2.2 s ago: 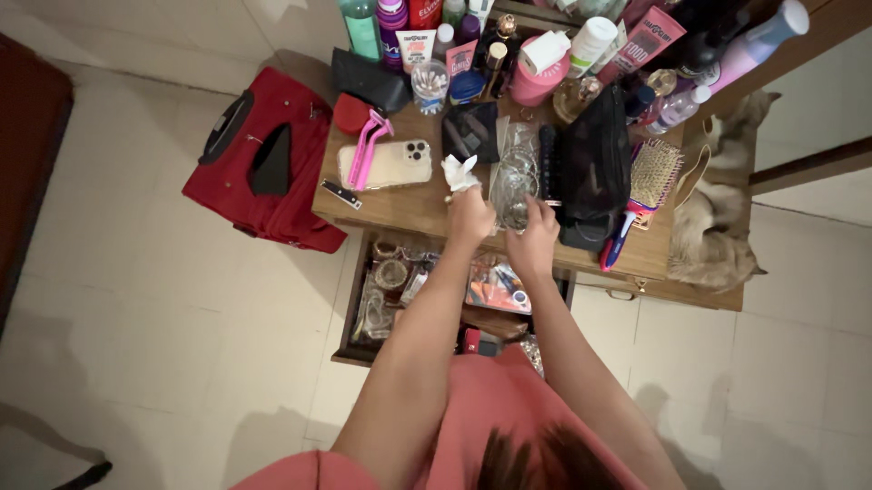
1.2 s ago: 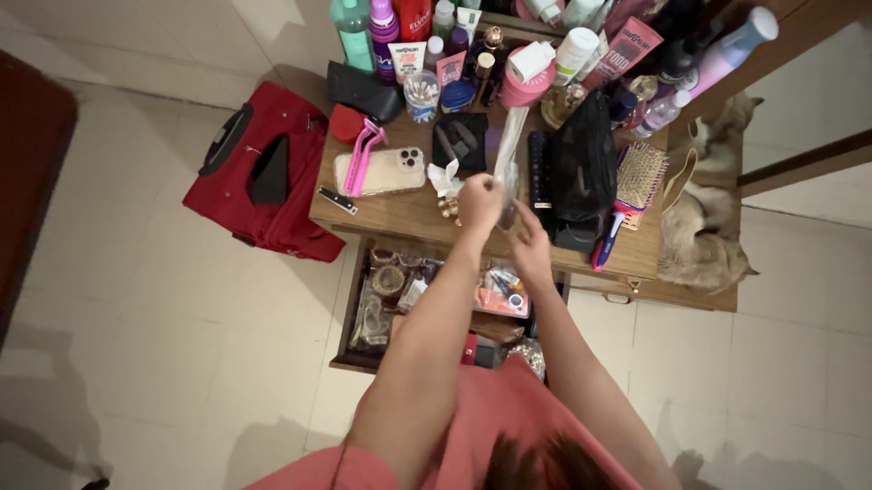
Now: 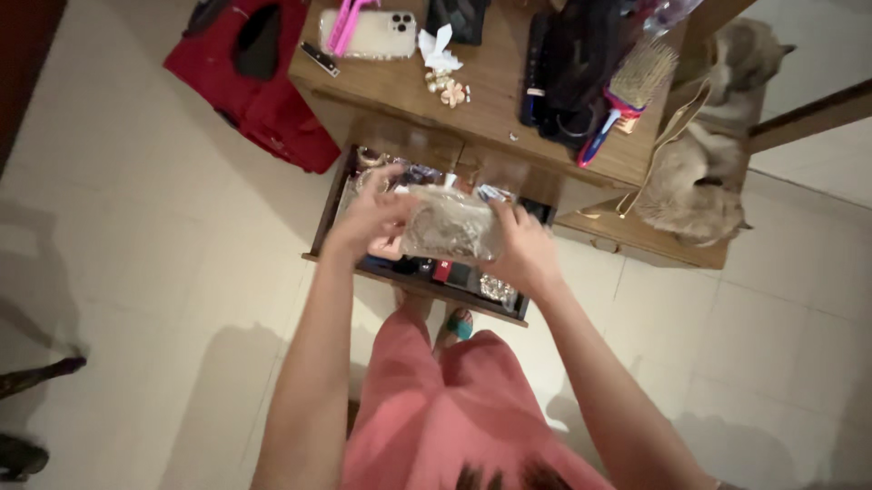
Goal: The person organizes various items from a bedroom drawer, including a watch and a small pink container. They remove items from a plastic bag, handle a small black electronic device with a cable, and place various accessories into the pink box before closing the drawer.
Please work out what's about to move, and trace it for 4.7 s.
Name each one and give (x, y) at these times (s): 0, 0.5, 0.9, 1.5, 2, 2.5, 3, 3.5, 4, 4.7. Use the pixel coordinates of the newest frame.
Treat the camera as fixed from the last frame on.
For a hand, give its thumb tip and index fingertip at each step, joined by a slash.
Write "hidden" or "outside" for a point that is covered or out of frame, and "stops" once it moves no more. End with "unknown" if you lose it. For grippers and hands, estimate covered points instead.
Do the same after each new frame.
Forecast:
clear plastic bag of bangles: (451, 226) (426, 287) (410, 259) (401, 189) stops
small black mesh pouch: (456, 16) (456, 16) (456, 16) (456, 16) (456, 16) (456, 16) (456, 16) (456, 16) (456, 16) (478, 32)
left hand: (415, 207)/(402, 175) (418, 297)/(404, 272) (396, 257)/(386, 239) (382, 182)/(352, 166) (395, 207)/(396, 180) (403, 198)/(393, 171) (432, 87)/(423, 56) (437, 72)/(427, 40) (439, 76)/(431, 43) (440, 77)/(433, 45)
right hand: (476, 269)/(491, 201) (438, 316)/(447, 272) (423, 261)/(431, 249) (426, 193)/(443, 186) (416, 217)/(416, 193) (419, 213)/(415, 187) (481, 109)/(480, 92) (470, 81)/(482, 50) (460, 66)/(476, 39) (488, 67)/(493, 60)

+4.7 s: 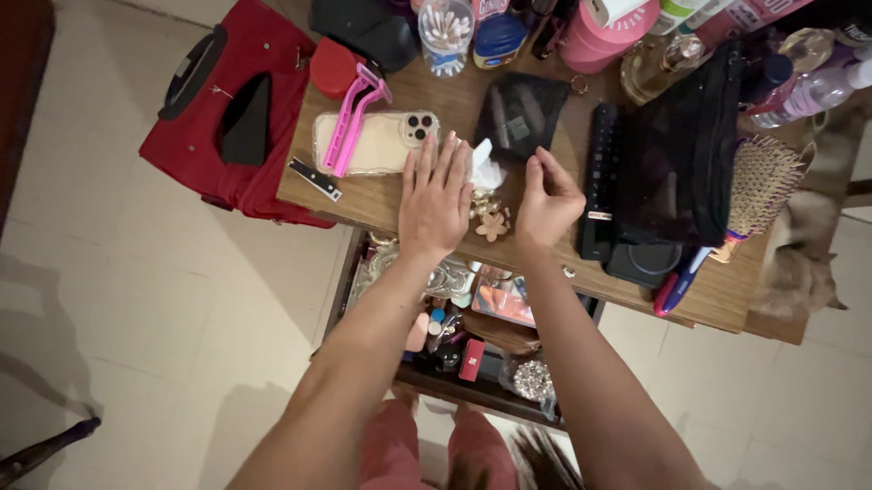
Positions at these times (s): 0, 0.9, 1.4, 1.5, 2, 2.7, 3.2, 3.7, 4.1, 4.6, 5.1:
small black mesh pouch: (520, 117) (441, 355) (384, 334) (380, 329) (401, 264) stops
small pink box: (418, 333) (413, 339) (410, 342) (410, 336) (436, 269) stops
wooden drawer: (461, 331) (461, 331) (461, 331) (461, 331) (459, 320) (461, 318) (471, 292) (475, 280) (472, 281) stops
left hand: (470, 184)/(462, 142) (398, 316)/(396, 302) (384, 336)/(363, 323) (374, 333)/(346, 318) (384, 352)/(353, 376) (385, 367)/(383, 358) (400, 325)/(392, 316) (417, 297)/(392, 287) (436, 302)/(417, 282) (423, 315)/(413, 299) (476, 317)/(476, 307)
right hand: (534, 162)/(540, 152) (491, 364)/(479, 354) (409, 353)/(413, 325) (411, 349)/(418, 323) (484, 384)/(485, 390) (483, 395)/(472, 388) (504, 360)/(497, 348) (530, 332)/(524, 335) (564, 288)/(578, 272) (529, 316)/(531, 315) (504, 314)/(503, 309)

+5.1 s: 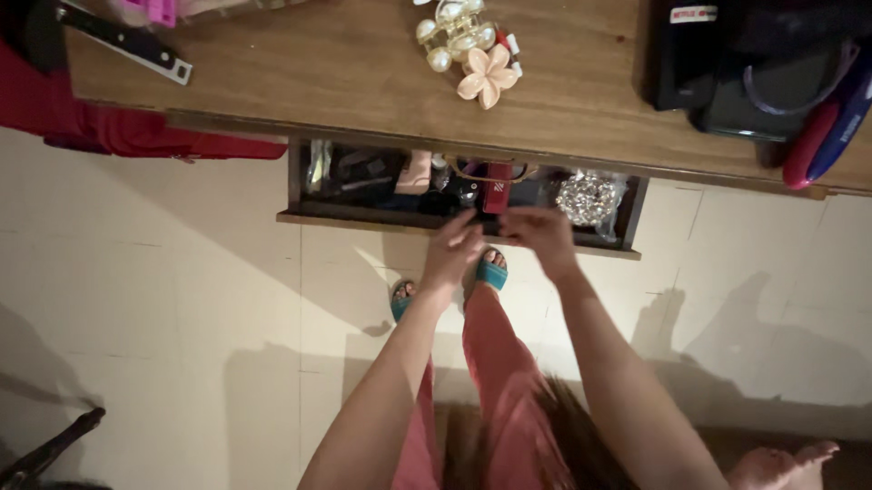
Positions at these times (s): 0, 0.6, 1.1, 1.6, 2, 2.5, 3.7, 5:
small black jewelry box: (525, 192) (525, 192) (530, 205) outside outside hidden hidden hidden
left hand: (478, 229)/(477, 216) (482, 221)/(481, 223) (470, 253)/(473, 248) (415, 358)/(453, 353) outside outside unknown
right hand: (513, 218)/(511, 213) (532, 207)/(531, 180) (525, 222)/(542, 181) outside/(465, 444) outside outside outside unknown

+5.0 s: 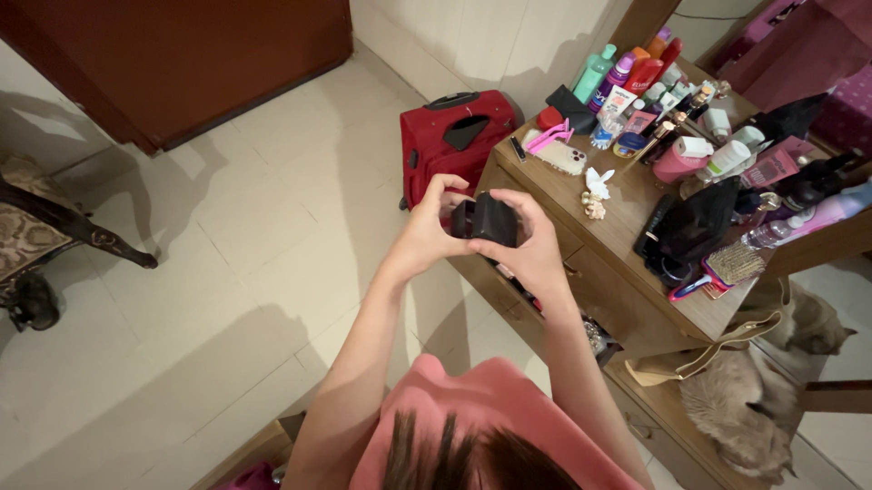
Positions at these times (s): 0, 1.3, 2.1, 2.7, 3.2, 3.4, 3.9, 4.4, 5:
wooden drawer: (572, 327) (572, 327) (572, 327) (545, 248) (519, 284) (509, 298) stops
small black jewelry box: (485, 220) (489, 239) (560, 341) (558, 329) (534, 343) (519, 356) stops
left hand: (480, 246)/(466, 187) (489, 260)/(475, 205) (497, 315)/(504, 300) (511, 312)/(516, 303) (493, 327)/(496, 323) (480, 340)/(486, 333) (509, 252)/(508, 230) (552, 239)/(534, 176) (552, 240)/(535, 174)
right hand: (471, 246)/(492, 193) (504, 236)/(500, 206) (555, 345)/(563, 339) (554, 326)/(562, 330) (543, 352)/(543, 345) (537, 353)/(537, 343) (544, 261)/(544, 253) (540, 161)/(540, 137) (544, 161)/(541, 141)

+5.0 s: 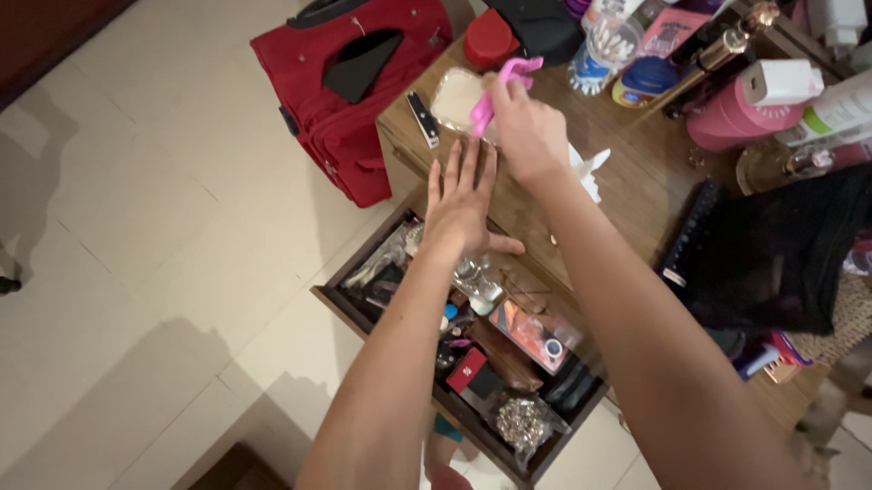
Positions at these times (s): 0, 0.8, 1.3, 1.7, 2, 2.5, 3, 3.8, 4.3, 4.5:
pair of pink razors: (497, 93) (477, 360) (439, 394) (434, 388) (464, 390) (481, 407) stops
left hand: (519, 255)/(487, 142) (465, 324)/(476, 316) (440, 381)/(445, 375) (434, 380)/(433, 376) (468, 410)/(467, 381) (454, 422)/(454, 386) stops
right hand: (502, 116)/(492, 80) (484, 354)/(488, 334) (450, 408)/(450, 393) (436, 410)/(444, 389) (470, 409)/(473, 395) (490, 428)/(491, 425) (488, 427)/(485, 429) (498, 439)/(488, 424) (497, 433)/(497, 423) (498, 435)/(499, 428)

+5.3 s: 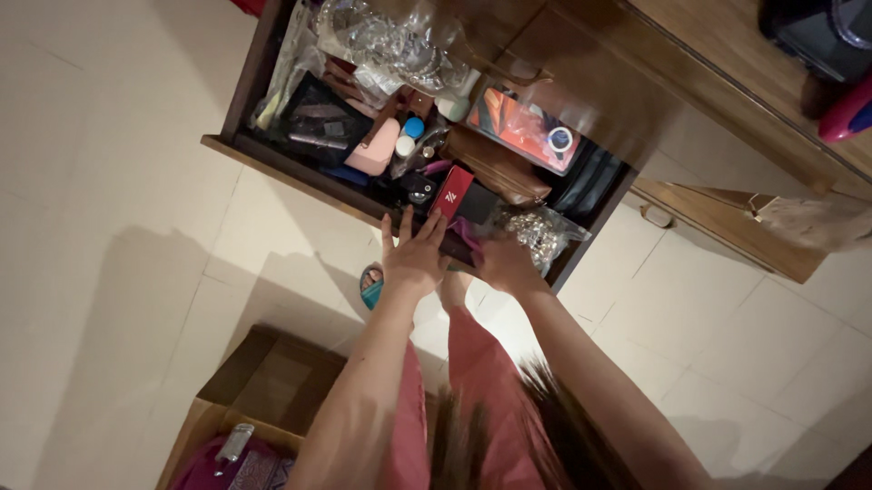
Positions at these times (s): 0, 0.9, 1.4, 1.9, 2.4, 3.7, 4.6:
wooden drawer: (425, 142) (425, 142) (425, 142) (425, 142) (425, 142) (473, 72) (486, 40)
pair of pink razors: (470, 240) (346, 73) (323, 22) (317, 15) (299, 17) hidden hidden
left hand: (447, 258)/(440, 216) (329, 137)/(321, 120) (280, 99)/(278, 79) (299, 72)/(292, 27) (297, 106)/(295, 59) (427, 95)/(410, 77) (425, 99)/(420, 86)
right hand: (476, 256)/(475, 239) (353, 105)/(352, 90) (327, 47)/(336, 25) (322, 34)/(347, 31) (350, 91)/(343, 65) (521, 166)/(523, 146) (582, 121)/(573, 104)

